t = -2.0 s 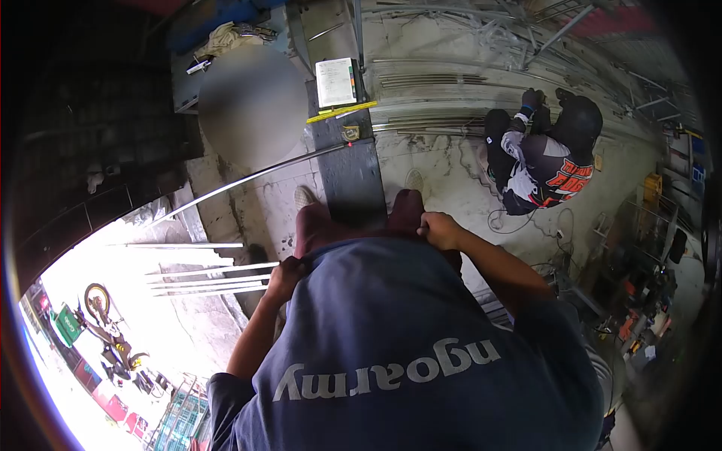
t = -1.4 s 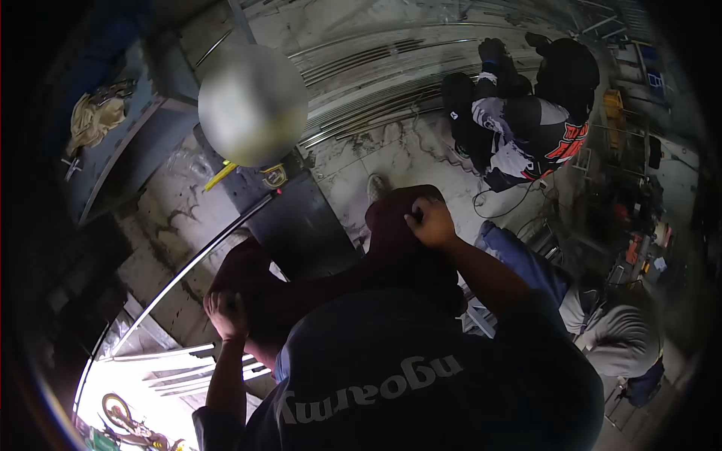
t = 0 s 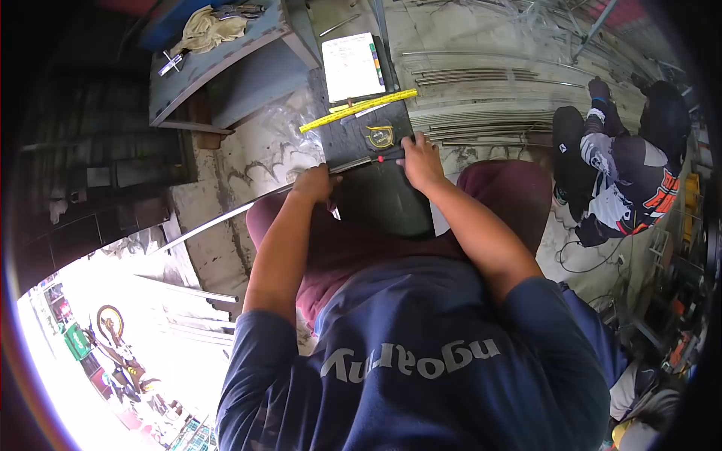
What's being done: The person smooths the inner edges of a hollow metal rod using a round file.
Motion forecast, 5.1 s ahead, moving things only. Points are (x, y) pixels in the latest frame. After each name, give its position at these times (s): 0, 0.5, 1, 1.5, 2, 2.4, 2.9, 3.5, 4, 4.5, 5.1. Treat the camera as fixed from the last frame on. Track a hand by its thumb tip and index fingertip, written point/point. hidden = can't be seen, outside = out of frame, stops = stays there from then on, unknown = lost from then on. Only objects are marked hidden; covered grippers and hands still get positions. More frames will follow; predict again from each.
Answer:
long hollow steel rod: (250, 205) (261, 224) (271, 226) (269, 218) (270, 215) (270, 216) (269, 215) (263, 214) stops
round file with red and black handle: (389, 157) (438, 168) (440, 199) (442, 185) (440, 178) (443, 169) (437, 173) (446, 163) (441, 167) (437, 177) (444, 170)
left hand: (340, 181)/(321, 174) (342, 215)/(326, 202) (357, 214)/(346, 200) (353, 204)/(342, 193) (350, 202)/(338, 194) (351, 197)/(340, 188) (347, 196)/(337, 188) (343, 199)/(334, 190) (346, 202)/(335, 189) (335, 199)/(331, 191) (344, 201)/(334, 188)
right hand: (399, 162)/(405, 143) (431, 158)/(435, 150) (432, 193)/(428, 190) (441, 176)/(436, 179) (443, 172)/(439, 172) (453, 161)/(449, 160) (442, 164)/(433, 177) (436, 165)/(432, 165) (443, 156)/(437, 161) (452, 167)/(444, 168) (461, 162)/(453, 161)

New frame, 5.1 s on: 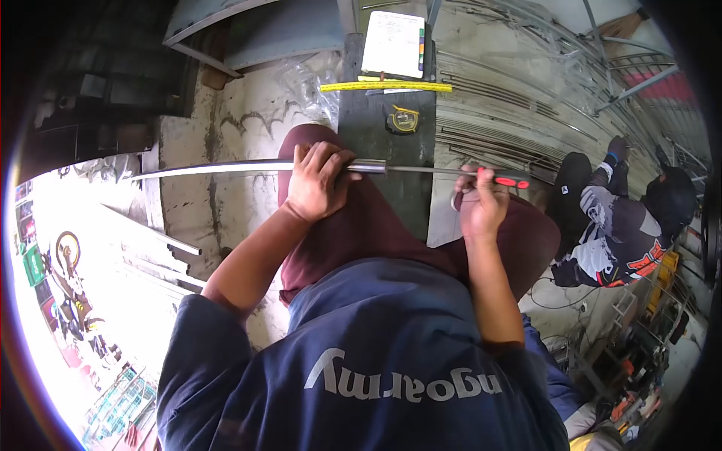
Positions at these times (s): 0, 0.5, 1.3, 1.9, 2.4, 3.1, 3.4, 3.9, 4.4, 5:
round file with red and black handle: (468, 174) (463, 168) (458, 173) (461, 176) (460, 173) (446, 182) (446, 178) (450, 180) (458, 174) (445, 180)
left hand: (356, 173)/(351, 156) (361, 180)/(355, 153) (355, 183)/(354, 168) (357, 179)/(356, 166) (364, 186)/(358, 166) (362, 181)/(356, 166) (362, 181)/(353, 168) (361, 182)/(355, 168) (367, 187)/(358, 166) (360, 180)/(357, 165)
right hand: (487, 171)/(479, 168) (476, 162)/(468, 162) (470, 168)/(465, 167) (475, 171)/(465, 175) (480, 166)/(469, 167) (450, 176)/(438, 183) (456, 174)/(445, 177) (455, 177)/(445, 179) (469, 170)/(459, 171) (454, 174)/(437, 182)

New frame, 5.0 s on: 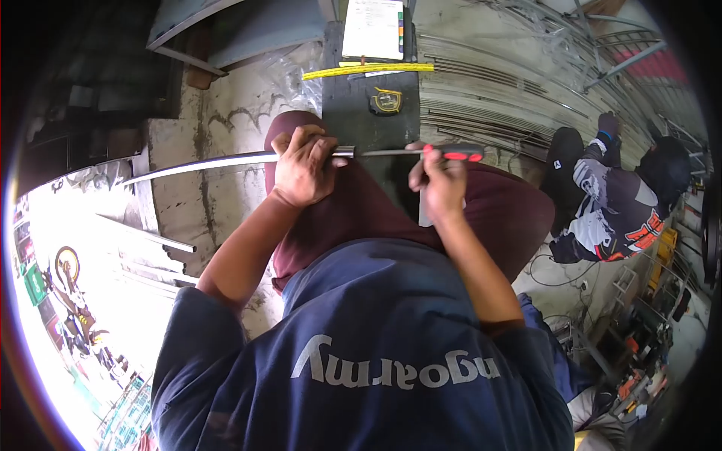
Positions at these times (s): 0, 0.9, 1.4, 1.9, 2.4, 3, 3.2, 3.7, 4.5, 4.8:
long hollow steel rod: (235, 160) (235, 162) (235, 163) (228, 169) (214, 179) (222, 176) (221, 169) (193, 174) (181, 176) (217, 164)
round file with red and black handle: (429, 152) (436, 150) (436, 151) (528, 167) (524, 184) (522, 186) (515, 181) (503, 174) (509, 179) (446, 160)
left hand: (343, 159)/(339, 143) (344, 161)/(336, 146) (342, 163)/(333, 147) (361, 169)/(345, 154) (353, 157)/(344, 144) (325, 95)/(314, 128) (312, 145)/(308, 133) (347, 170)/(345, 158) (290, 119)/(264, 102) (174, 171)/(184, 158)
right hand: (437, 145)/(421, 154) (449, 142)/(434, 150) (448, 143)/(439, 151) (536, 159)/(534, 161) (533, 178)/(534, 180) (530, 178)/(531, 179) (523, 173)/(524, 175) (510, 160)/(514, 162) (516, 168)/(517, 170) (435, 167)/(448, 147)

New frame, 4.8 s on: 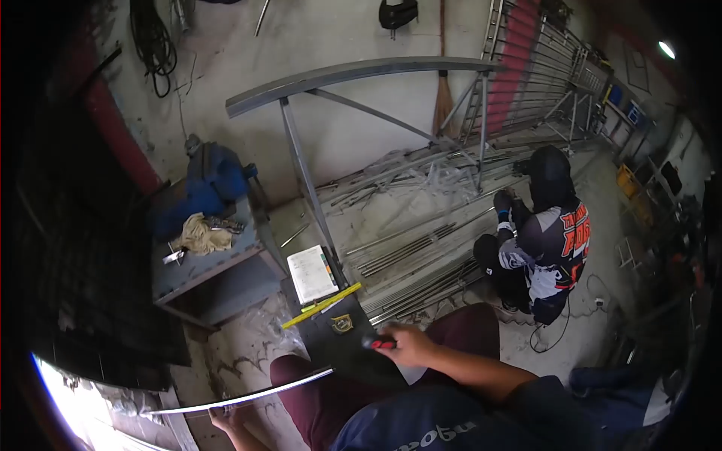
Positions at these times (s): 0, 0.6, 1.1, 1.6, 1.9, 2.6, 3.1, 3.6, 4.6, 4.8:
long hollow steel rod: (243, 399) (252, 393) (195, 447) hidden hidden (268, 382) (297, 368) (313, 367) (312, 385) (311, 385)
round file with red and black handle: (380, 343) (352, 356) (431, 262) (407, 250) (404, 260) (459, 286) (474, 310) (518, 293) (466, 315) (462, 315)
right hand: (376, 350)/(377, 335) (369, 341)/(368, 329) (442, 257)/(431, 238) (413, 256)/(409, 240) (401, 264)/(399, 248) (452, 297)/(449, 288) (468, 321)/(474, 314) (505, 300)/(509, 294) (478, 303)/(476, 303) (471, 303)/(468, 303)

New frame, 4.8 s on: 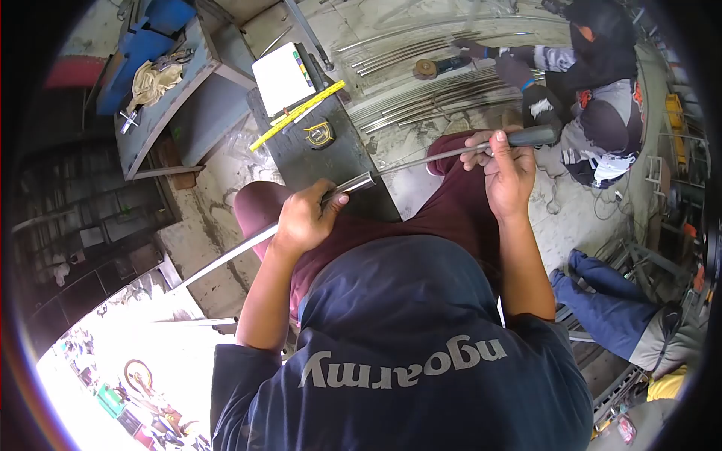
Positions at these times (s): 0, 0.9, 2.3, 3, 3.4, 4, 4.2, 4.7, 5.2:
long hollow steel rod: (259, 238) (271, 239) (270, 239) (240, 262) (235, 268) (268, 244) (274, 243) (269, 240) (270, 239)
round file with red and black handle: (483, 147) (456, 141) (426, 159) (436, 152) (444, 148) (435, 165) (447, 153) (440, 146) (438, 146)
left hand: (346, 199)/(334, 192) (367, 201)/(348, 182) (363, 189)/(350, 188) (364, 176)/(344, 207) (365, 175)/(348, 209) (361, 196)/(350, 187) (369, 202)/(354, 185) (355, 198)/(345, 186) (356, 201)/(349, 189)
right hand: (502, 133)/(496, 131) (465, 128)/(465, 126) (420, 158)/(415, 164) (437, 145)/(429, 152) (443, 139)/(439, 139) (434, 158)/(424, 164) (458, 139)/(446, 143) (443, 135)/(438, 136) (447, 132)/(441, 133)

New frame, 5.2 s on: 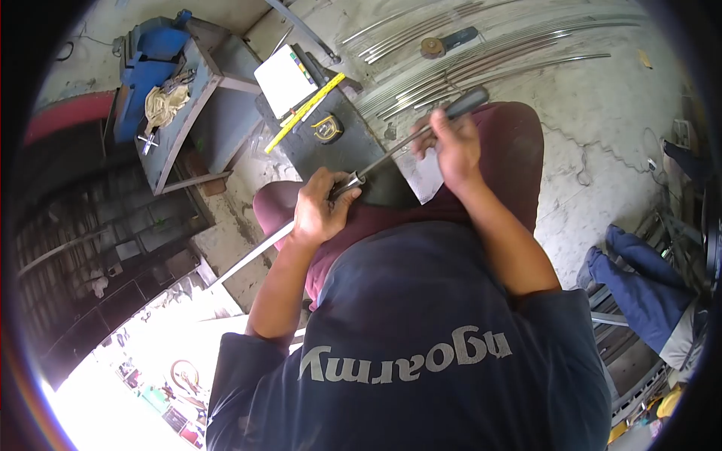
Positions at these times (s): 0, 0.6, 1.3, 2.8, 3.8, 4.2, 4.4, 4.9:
long hollow steel rod: (275, 237) (276, 238) (268, 247) (271, 244) (259, 257) (263, 255) (262, 250) (245, 266)
round file with red and black handle: (431, 126) (419, 142) (432, 128) (429, 129) (438, 127) (409, 153) (419, 143) (423, 140)
left hand: (356, 192)/(348, 181) (356, 185)/(352, 178) (365, 193)/(351, 176) (366, 190)/(351, 192) (364, 185)/(359, 198) (369, 195)/(353, 181) (364, 188)/(356, 184) (354, 177)/(354, 203)
right hand: (437, 110)/(433, 111) (410, 143)/(406, 145) (436, 115)/(432, 116) (432, 112)/(424, 117) (440, 110)/(434, 111) (397, 157)/(390, 167) (412, 139)/(403, 147) (414, 144)/(408, 143)

